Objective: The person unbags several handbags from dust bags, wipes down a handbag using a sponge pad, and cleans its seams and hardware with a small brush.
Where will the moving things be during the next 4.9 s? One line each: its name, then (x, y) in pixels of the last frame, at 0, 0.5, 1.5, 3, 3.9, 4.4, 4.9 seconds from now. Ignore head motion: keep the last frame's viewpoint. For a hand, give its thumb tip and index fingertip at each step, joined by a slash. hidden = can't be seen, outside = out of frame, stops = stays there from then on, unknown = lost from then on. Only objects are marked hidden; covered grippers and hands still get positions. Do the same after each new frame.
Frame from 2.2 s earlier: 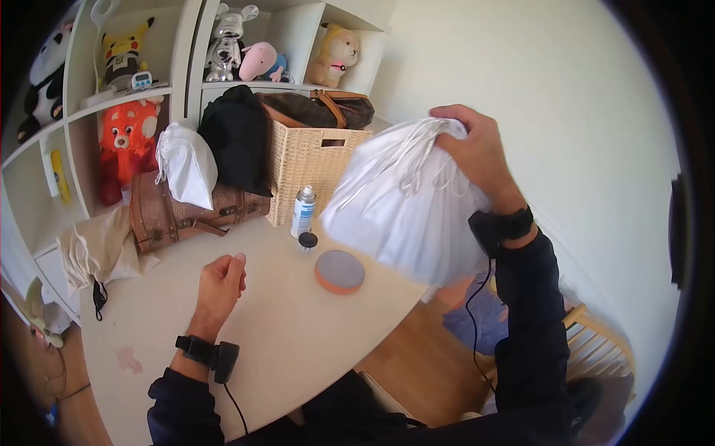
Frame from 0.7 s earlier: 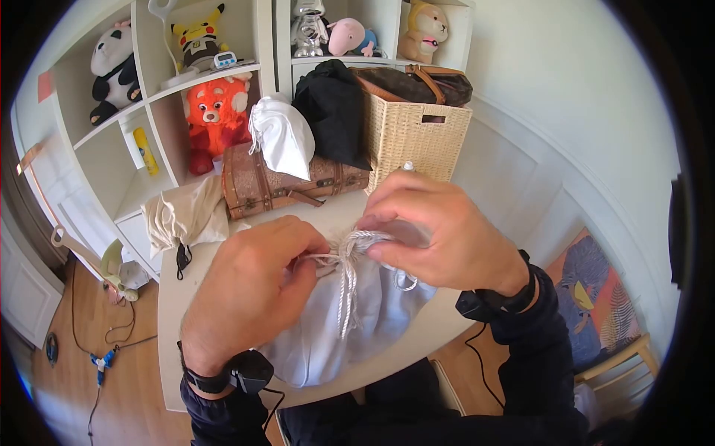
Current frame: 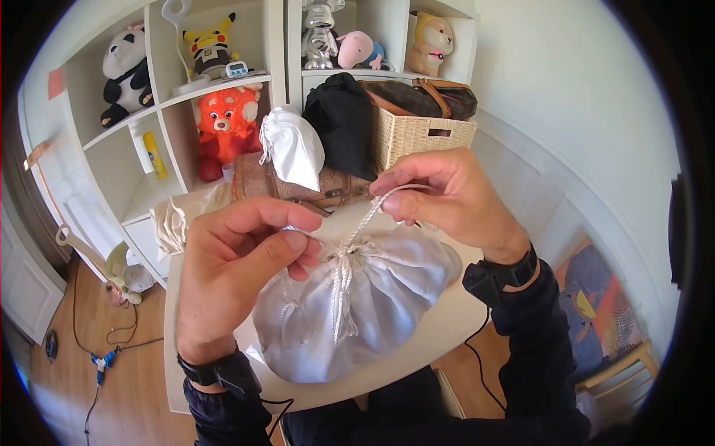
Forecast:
white satin drawstring dust bag: (352, 301) (344, 301) (335, 307) (335, 306) (333, 310) (335, 299) (350, 295)
left hand: (294, 237)/(308, 221) (200, 198)/(211, 163) (66, 222)/(67, 197) (292, 225)/(295, 233) (247, 187)/(229, 189) (268, 230)/(243, 224) (313, 232)/(301, 237)
right hand: (389, 207)/(373, 194) (376, 213)/(363, 202) (375, 160)/(365, 145) (303, 153)/(296, 148) (324, 245)/(304, 223) (341, 188)/(322, 171) (333, 89)/(323, 83)

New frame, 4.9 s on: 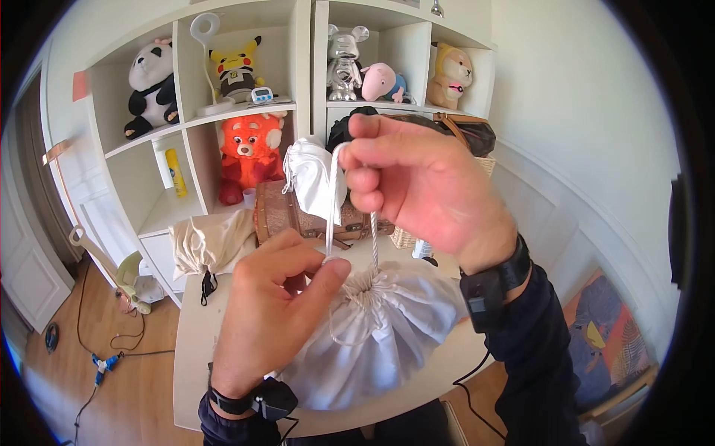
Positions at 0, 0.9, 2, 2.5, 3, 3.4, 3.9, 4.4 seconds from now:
white satin drawstring dust bag: (371, 332) (377, 326) (352, 340) (349, 368) (354, 369) (356, 371) (360, 366) (354, 349)
left hand: (339, 272)/(327, 276) (315, 239)/(337, 246) (260, 253)/(253, 235) (329, 335)/(336, 316) (319, 333)/(352, 324) (330, 339)/(352, 334) (328, 346)/(355, 340) (229, 358)/(208, 342)
right hand: (369, 139)/(358, 130) (446, 80)/(436, 72) (412, 249)/(407, 239) (372, 319)/(358, 307) (390, 322)/(377, 319) (401, 327)/(388, 326) (435, 330)/(417, 330) (489, 288)/(498, 269)

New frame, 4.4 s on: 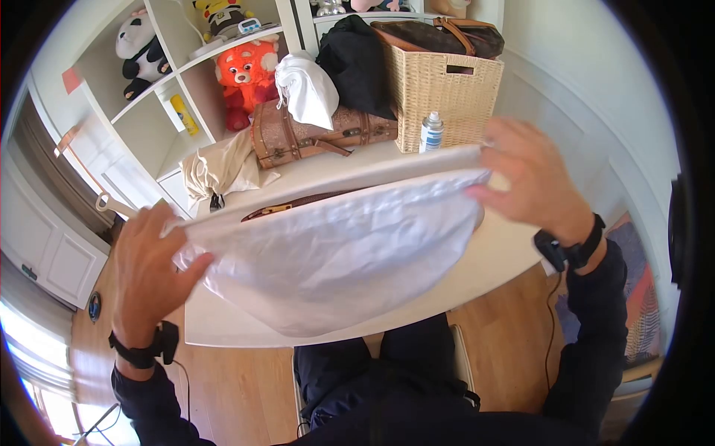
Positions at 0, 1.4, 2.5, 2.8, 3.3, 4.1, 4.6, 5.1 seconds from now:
white satin drawstring dust bag: (335, 251) (344, 304) (373, 324) (372, 323) (382, 321) (359, 319) (345, 318) (345, 318)
red leather handbag: (296, 205) (296, 205) (296, 205) (296, 205) (356, 238) (341, 239) (341, 242) (328, 253)
left hand: (201, 258)/(182, 244) (231, 286)/(238, 230) (263, 295)/(263, 263) (234, 284)/(224, 267) (365, 308)/(376, 288) (177, 193)/(164, 170) (242, 197)/(251, 187) (196, 235)/(173, 213)
right hand: (480, 190)/(488, 166) (458, 245)/(434, 194) (456, 241)/(441, 217) (457, 246)/(441, 218) (451, 270)/(444, 232) (456, 267)/(451, 245) (400, 261)/(411, 168) (340, 236)/(349, 210)

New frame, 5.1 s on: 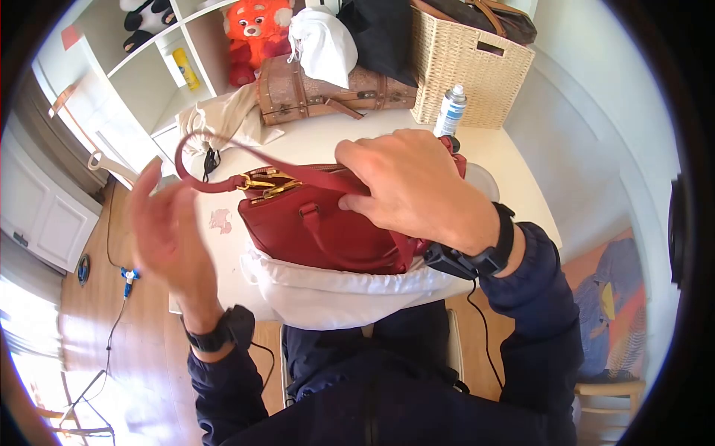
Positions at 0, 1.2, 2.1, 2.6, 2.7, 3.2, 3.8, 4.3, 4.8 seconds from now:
white satin drawstring dust bag: (346, 295) (310, 263) (297, 260) (306, 261) (312, 260) (323, 260) (254, 294) (378, 241) (343, 276)
red leather handbag: (335, 221) (368, 43) (335, 125) (344, 121) (344, 120) (337, 119) (347, 120) stops
left hand: (184, 189)/(158, 163) (217, 288)/(221, 283) (198, 299)/(206, 285) (265, 331)/(239, 274) (273, 337)/(254, 273) (253, 342)/(252, 323) (175, 245)/(153, 224) (384, 331)/(397, 303) (340, 279)/(327, 240)
right hand: (353, 202)/(366, 173) outside (338, 110)/(340, 77) (346, 208)/(344, 203) (349, 205)/(349, 202) (332, 112)/(342, 111) (318, 318)/(285, 308) (391, 246)/(379, 226) (347, 314)/(347, 257)

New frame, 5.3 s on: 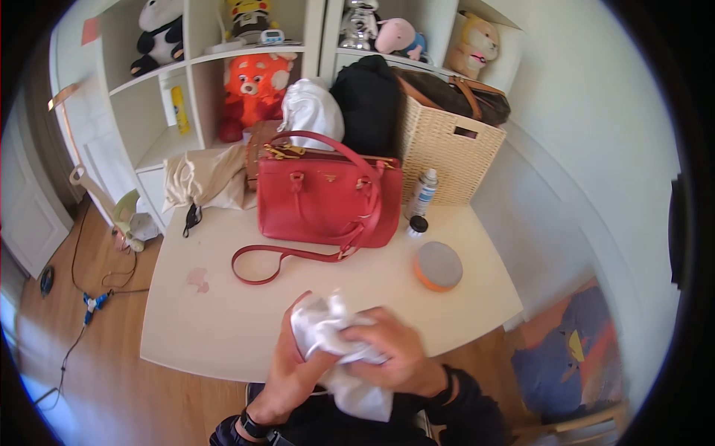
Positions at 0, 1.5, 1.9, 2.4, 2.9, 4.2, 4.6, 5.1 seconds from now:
white satin drawstring dust bag: (338, 348) hidden hidden (450, 89) stops
beige Bottega Veneta dust bag with black drawstring: (207, 178) (207, 178) (210, 178) (211, 183) (211, 193) (203, 194) (207, 194) (187, 205)
left hand: (334, 345)/(308, 297) (190, 218)/(177, 208) (205, 202)/(178, 189) (182, 179)/(175, 187) (175, 154)/(174, 158) (155, 162)/(161, 161) (158, 160)/(163, 160) (230, 159)/(229, 149)
right hand: (346, 365)/(343, 333) (332, 277)/(332, 274) (333, 275)/(334, 275) (333, 275)/(335, 275) (338, 270)/(339, 270) (246, 170)/(247, 164) (252, 171)/(247, 167) (254, 163)/(255, 163)

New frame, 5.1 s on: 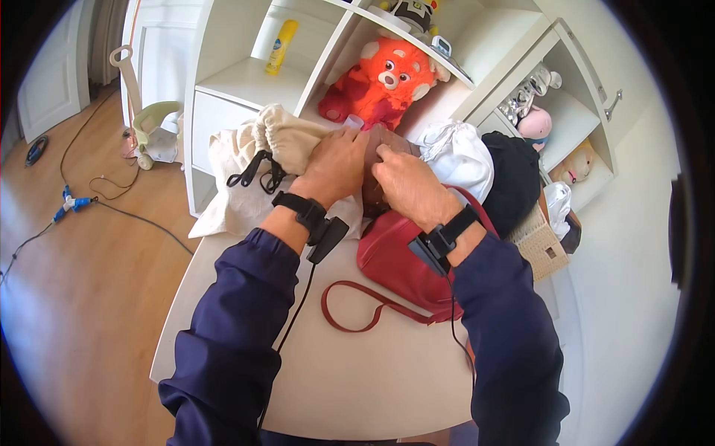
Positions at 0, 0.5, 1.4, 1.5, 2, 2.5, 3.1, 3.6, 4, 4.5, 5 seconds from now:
beige Bottega Veneta dust bag with black drawstring: (263, 173) (259, 176) (288, 203) (291, 221) (375, 342) (402, 367) (425, 378) (450, 358) (460, 361) (449, 356) (451, 352)
left hand: (356, 156)/(361, 145) (342, 140)/(338, 138) (333, 137)/(341, 143) (350, 158)/(359, 161) (482, 366)/(486, 350) (378, 432)/(382, 429) (434, 377)/(438, 334) (523, 288)/(519, 259) (529, 268)/(527, 246) (504, 273)/(511, 246) (494, 263)/(510, 243)
right hand: (386, 182)/(385, 181) (390, 184)/(388, 182) (438, 303)/(443, 279) (429, 343)/(434, 314) (436, 383)/(442, 352) (472, 397)/(496, 380) (486, 346)/(488, 334) (513, 291)/(509, 281) (492, 334)/(512, 318) (506, 314)/(513, 305) (516, 315)/(518, 307)

